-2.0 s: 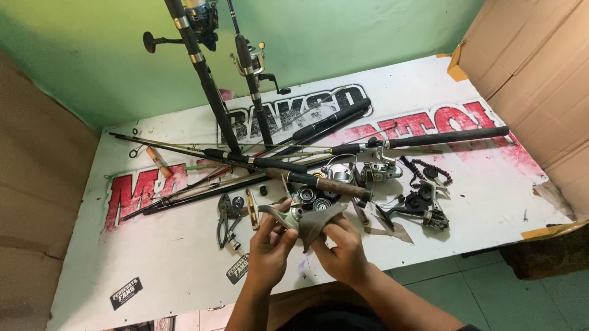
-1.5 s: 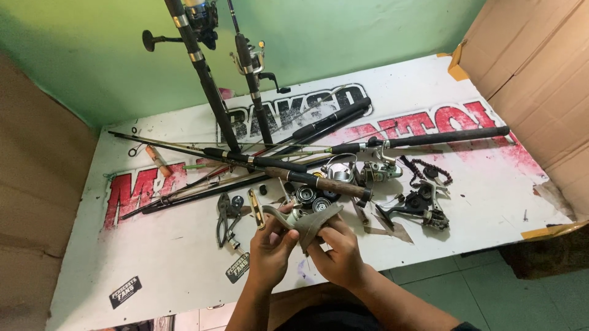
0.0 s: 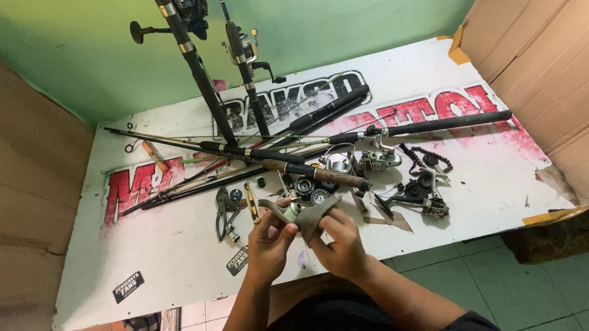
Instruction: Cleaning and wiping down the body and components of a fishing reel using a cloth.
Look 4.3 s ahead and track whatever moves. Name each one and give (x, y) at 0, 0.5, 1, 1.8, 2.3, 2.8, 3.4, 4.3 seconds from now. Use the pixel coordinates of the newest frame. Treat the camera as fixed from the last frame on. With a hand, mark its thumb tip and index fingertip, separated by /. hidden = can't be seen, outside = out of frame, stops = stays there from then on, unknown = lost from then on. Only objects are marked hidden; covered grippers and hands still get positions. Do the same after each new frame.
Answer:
right hand: (305, 233)/(306, 229) (307, 222)/(305, 211) (307, 224)/(307, 211) (310, 222)/(312, 213) (309, 221)/(313, 216) (303, 231)/(305, 223) (305, 229)/(308, 229) (306, 223)/(305, 217)

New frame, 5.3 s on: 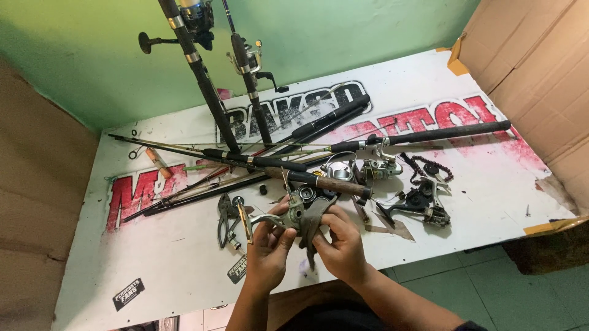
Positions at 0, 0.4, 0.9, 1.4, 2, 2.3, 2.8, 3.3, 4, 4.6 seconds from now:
gray cloth: (313, 219) (313, 224) (313, 220) (315, 222) (303, 228) (325, 206) (315, 219) (305, 224) (305, 226) (309, 239)
left hand: (295, 233)/(289, 206) (298, 238)/(291, 212) (296, 236)/(290, 210) (300, 237)/(292, 212) (296, 231)/(288, 211) (286, 227)/(274, 203) (292, 227)/(284, 202) (281, 220)/(282, 219) (290, 225)/(287, 223) (290, 223)/(286, 222)
right hand: (309, 233)/(308, 226) (313, 225)/(311, 221) (310, 231)/(309, 221) (314, 224)/(311, 215) (310, 224)/(301, 207) (337, 205)/(329, 179) (338, 195)/(325, 194) (309, 219)/(302, 215) (313, 215)/(305, 214) (312, 232)/(305, 225)

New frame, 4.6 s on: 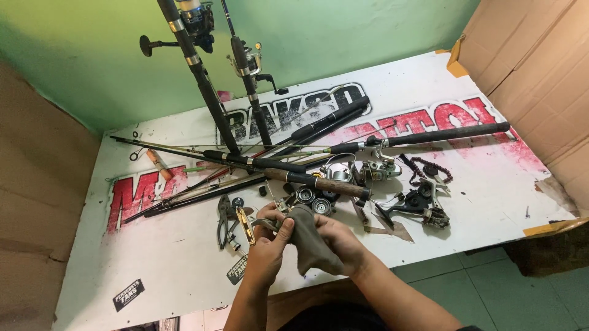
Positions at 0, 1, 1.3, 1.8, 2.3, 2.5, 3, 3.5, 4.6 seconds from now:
silver fishing reel body: (282, 216) (283, 217) (291, 217) (296, 213) (295, 213) (294, 218) (298, 215) (302, 209) (294, 219)
gray cloth: (309, 239) (327, 213) (309, 231) (310, 231) (306, 235) (308, 233) (313, 225) (318, 219) (313, 221)
left hand: (290, 223)/(286, 223) (283, 227)/(275, 196) (296, 226)/(283, 193) (297, 228)/(289, 204) (293, 227)/(288, 205) (284, 225)/(286, 210) (286, 221)/(286, 214) (290, 222)/(284, 206) (301, 236)/(292, 207)
right hand: (312, 232)/(305, 225) (329, 211)/(320, 200) (306, 226)/(298, 223) (306, 225)/(302, 218) (302, 230)/(296, 222) (305, 231)/(300, 226) (307, 228)/(304, 217) (313, 224)/(314, 207) (311, 228)/(302, 221)

